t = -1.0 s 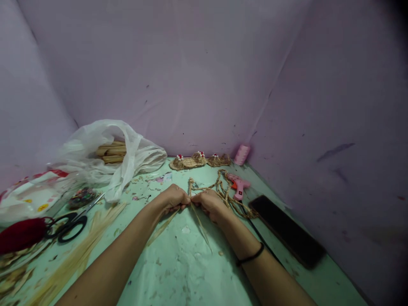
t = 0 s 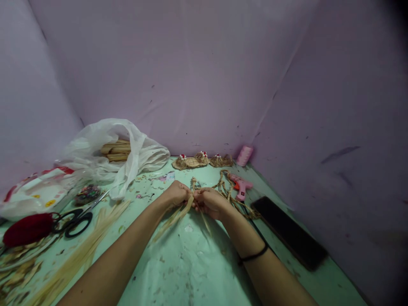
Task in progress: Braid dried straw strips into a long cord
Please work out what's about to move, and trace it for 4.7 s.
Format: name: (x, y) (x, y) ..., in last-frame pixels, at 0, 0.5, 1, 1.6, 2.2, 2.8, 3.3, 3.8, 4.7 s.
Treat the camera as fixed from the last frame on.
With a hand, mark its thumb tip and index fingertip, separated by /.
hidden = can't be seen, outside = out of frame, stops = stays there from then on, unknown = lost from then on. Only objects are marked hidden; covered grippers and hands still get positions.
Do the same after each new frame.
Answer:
braided straw cord with loose strip ends: (192, 196) (191, 201) (192, 192) (196, 197) (194, 199) (193, 198) (194, 200) (194, 198) (201, 195)
left hand: (190, 199)/(193, 202) (186, 202)/(183, 203) (206, 216)/(208, 211) (196, 198)/(198, 198) (193, 205)/(192, 204) (192, 200)/(190, 202) (193, 202)/(192, 204) (191, 197)/(187, 198) unknown
right hand: (194, 199)/(193, 197) (194, 202)/(196, 203) (199, 203)/(198, 202) (198, 200)/(199, 199) (199, 203)/(198, 204) (198, 205)/(196, 206) (196, 201)/(197, 203) (195, 193)/(195, 200) (199, 205)/(200, 204)

